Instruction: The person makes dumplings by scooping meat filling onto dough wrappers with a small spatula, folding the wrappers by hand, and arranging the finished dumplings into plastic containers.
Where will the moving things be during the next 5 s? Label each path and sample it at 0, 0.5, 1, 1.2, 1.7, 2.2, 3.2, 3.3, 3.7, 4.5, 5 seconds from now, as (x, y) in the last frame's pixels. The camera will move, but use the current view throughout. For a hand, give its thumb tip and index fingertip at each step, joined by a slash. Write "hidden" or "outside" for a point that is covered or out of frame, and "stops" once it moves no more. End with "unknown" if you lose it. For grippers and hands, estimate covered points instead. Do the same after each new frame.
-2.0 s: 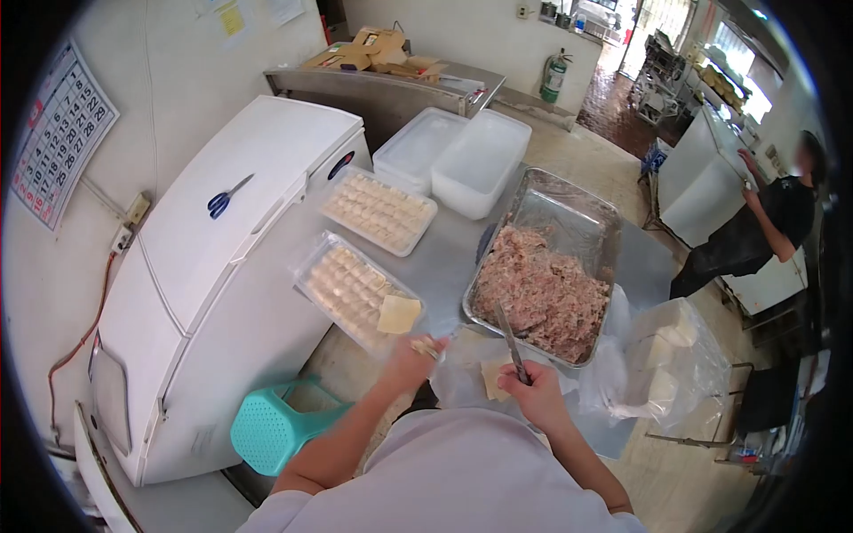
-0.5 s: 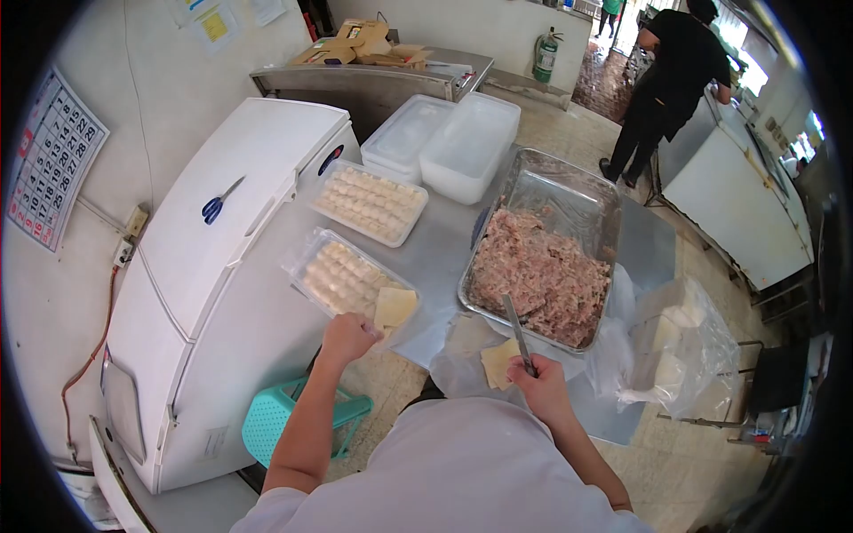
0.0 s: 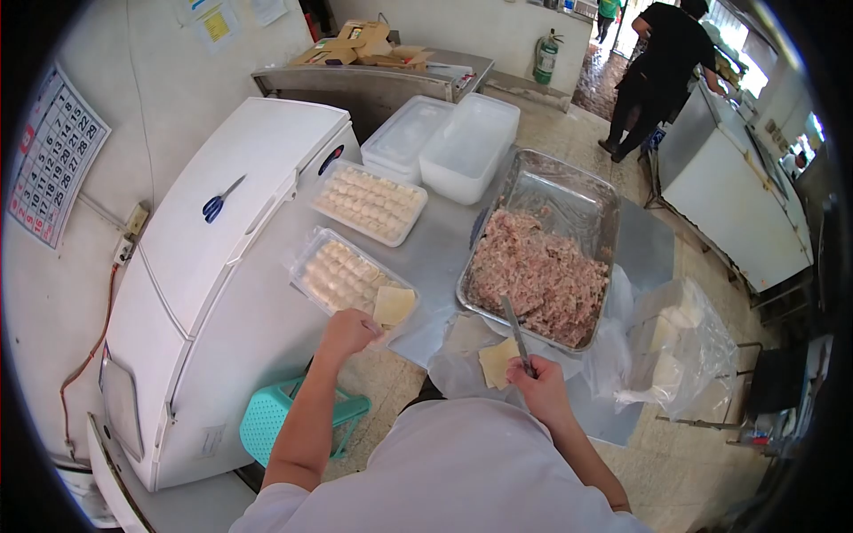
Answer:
small metal spatula: (518, 338) (546, 344) (550, 356) (540, 353) (556, 330) (551, 329) (548, 329) (546, 331) (544, 323) (529, 312) (541, 311)
dumpling wrapper: (498, 362) (498, 362) (510, 365) (508, 364) (462, 339) (475, 342) (465, 329) (463, 329) (467, 318) (510, 297) (503, 298)
left hand: (379, 333)/(368, 334) (460, 345)/(456, 339) (517, 363)/(511, 361) (512, 360)/(510, 359) (453, 322)/(468, 321) (471, 330)/(482, 327) (456, 309)/(478, 310) (455, 308)/(477, 310) (456, 298)/(478, 299) (491, 281)/(511, 280) (487, 273)/(512, 277)
right hand: (512, 371)/(511, 369) (538, 372)/(535, 370) (544, 384)/(539, 384) (536, 375)/(532, 383) (561, 363)/(554, 356) (574, 347)/(573, 346) (572, 348)/(570, 348) (570, 344)/(568, 344) (559, 341)/(553, 334) (557, 351)/(550, 329) (563, 342)/(563, 327)

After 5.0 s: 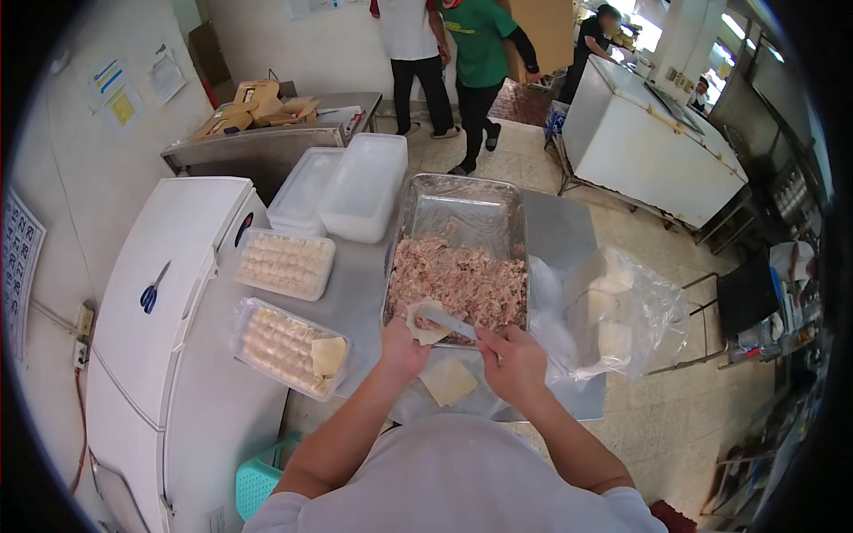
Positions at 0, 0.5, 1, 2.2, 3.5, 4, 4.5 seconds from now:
small metal spatula: (454, 325) (439, 333) (444, 349) (453, 357) (426, 360) (493, 350) (511, 351)
dumpling wrapper: (426, 321) (424, 316) (415, 322) (419, 381) (306, 380) hidden hidden
dumpling wrapper: (448, 381) (448, 381) (448, 381) (448, 381) (448, 381) (467, 384) (439, 371)
left hand: (399, 304)/(424, 300) (395, 301)/(423, 298) (421, 348)/(420, 342) (439, 382)/(434, 386) (310, 382)/(301, 383) (468, 391)/(461, 385) (429, 362)/(435, 358)
right hand: (485, 347)/(480, 333) (470, 359)/(465, 346) (459, 367)/(453, 359) (447, 373)/(445, 368) (428, 389)/(428, 390) (491, 376)/(489, 380) (530, 374)/(523, 365)

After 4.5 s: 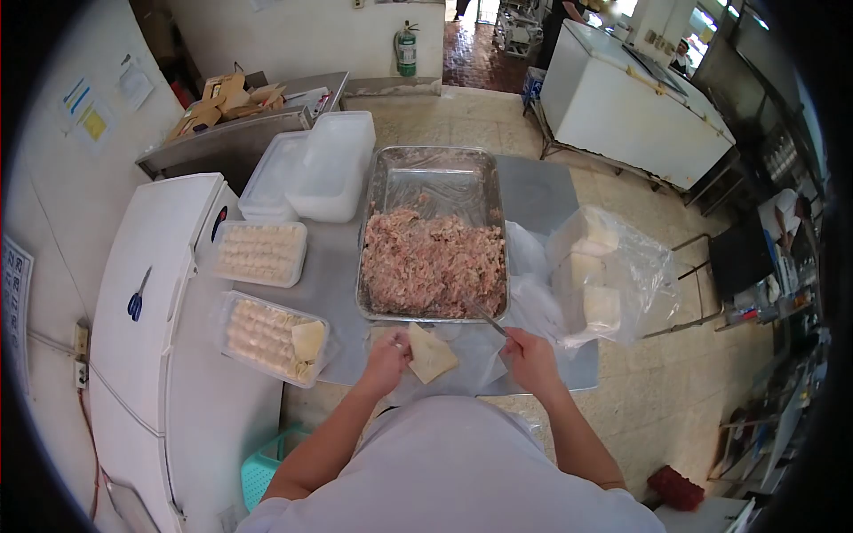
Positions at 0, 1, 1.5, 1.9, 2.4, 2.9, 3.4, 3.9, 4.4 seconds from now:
small metal spatula: (490, 322) (454, 312) (427, 319) (422, 320) (425, 334) (425, 328) (415, 321) (390, 316) (389, 322)
dumpling wrapper: (422, 348) (381, 334) (397, 310) (392, 308) (400, 301) (388, 317) (404, 354) (301, 338) (286, 363)
left hand: (407, 339)/(413, 335) (360, 318)/(383, 314) (375, 300)/(395, 291) (367, 295)/(388, 289) (376, 293)/(390, 299) (398, 334)/(389, 320) (421, 366)/(408, 358) (306, 332)/(308, 343) (283, 364)/(272, 368)
right hand: (512, 346)/(504, 336) (481, 320)/(476, 320) (471, 343)/(453, 327) (465, 348)/(444, 329) (439, 350)/(424, 347) (461, 346)/(444, 332) (413, 352)/(415, 353) (392, 351)/(394, 353) (393, 354)/(394, 356)

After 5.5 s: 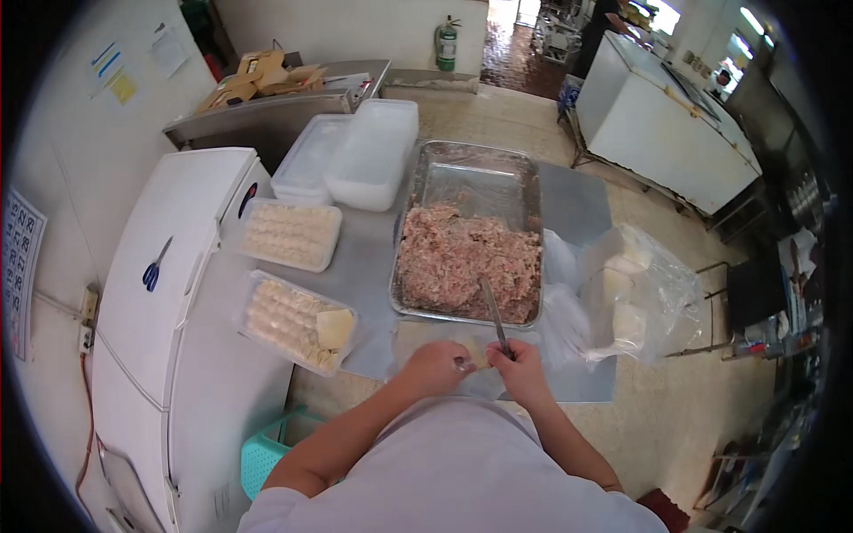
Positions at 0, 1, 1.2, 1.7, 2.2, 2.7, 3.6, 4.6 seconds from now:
small metal spatula: (496, 320) (503, 332) (500, 333) (503, 314) (493, 308) (484, 316) (479, 315) (474, 313)
dumpling wrapper: (472, 353) (473, 359) (472, 359) (425, 341) (407, 340) (415, 322) (440, 297) (457, 303)
left hand: (467, 366)/(463, 361) (472, 359)/(467, 356) (470, 357)/(468, 353) (407, 327)/(422, 325) (385, 319)/(411, 319) (390, 301)/(419, 299) (418, 275)/(442, 276) (436, 278)/(467, 282)
right hand: (491, 352)/(489, 355) (497, 363)/(495, 363) (495, 364)/(493, 364) (521, 346)/(515, 345) (521, 322)/(515, 321) (503, 332)/(492, 323) (504, 340)/(492, 319) (509, 347)/(498, 331)

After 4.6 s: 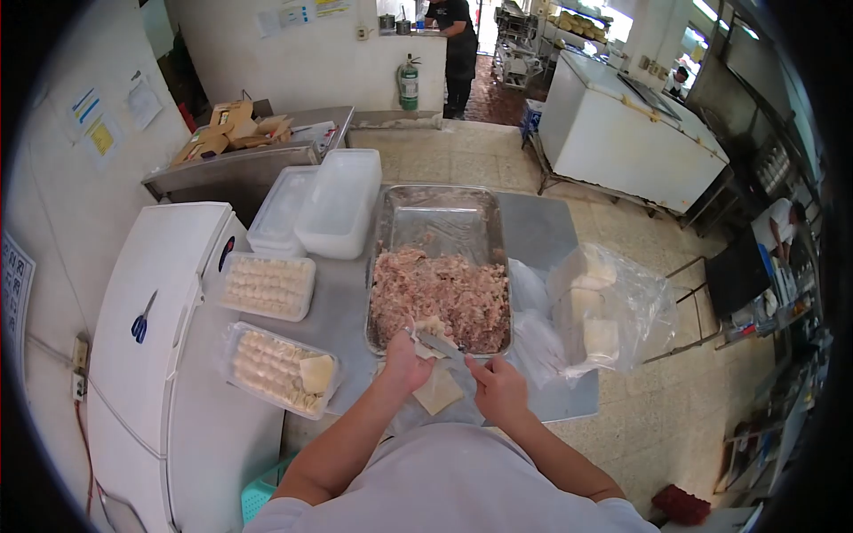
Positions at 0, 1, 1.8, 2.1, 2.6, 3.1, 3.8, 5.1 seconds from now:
small metal spatula: (444, 348) (411, 360) (344, 361) (332, 364) (326, 375) (356, 385) (403, 383) (447, 385)
dumpling wrapper: (429, 340) (380, 349) (325, 395) (252, 383) (276, 394) (279, 395) hidden hidden
left hand: (406, 319)/(436, 320) (393, 362)/(387, 348) (348, 396)/(343, 398) (260, 371)/(266, 386) (279, 393)/(269, 390) (281, 395)/(275, 400) (379, 418)/(375, 408) (424, 382)/(430, 381)
right hand: (482, 376)/(469, 362) (449, 378)/(433, 365) (354, 386)/(354, 384) (339, 391)/(341, 391) (337, 403)/(341, 404) (368, 415)/(369, 415) (416, 416)/(415, 415) (434, 414)/(434, 409)

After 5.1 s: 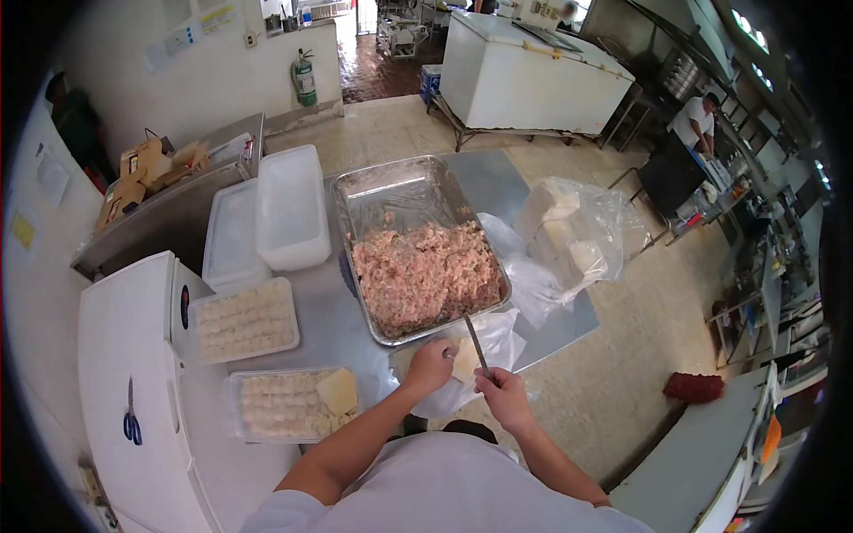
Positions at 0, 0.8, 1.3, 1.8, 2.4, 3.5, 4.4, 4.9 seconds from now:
small metal spatula: (477, 346) (501, 347) (491, 341) (496, 340) (502, 347) (493, 280) (460, 310) (436, 323)
dumpling wrapper: (467, 358) (463, 354) (465, 356) (464, 358) (451, 358) (428, 365) (406, 365) (389, 351)
left hand: (450, 354)/(454, 351) (451, 343)/(449, 344) (453, 347)/(449, 349) (452, 346)/(450, 345) (450, 350)/(454, 348) (421, 355)/(427, 348) (389, 352)/(406, 350) (363, 339)/(378, 334)
right hand: (478, 378)/(474, 374) (498, 380)/(495, 376) (491, 373)/(489, 370) (497, 374)/(494, 371) (505, 379)/(496, 377) (497, 310)/(499, 311) (487, 309)/(488, 309) (467, 316)/(463, 314)

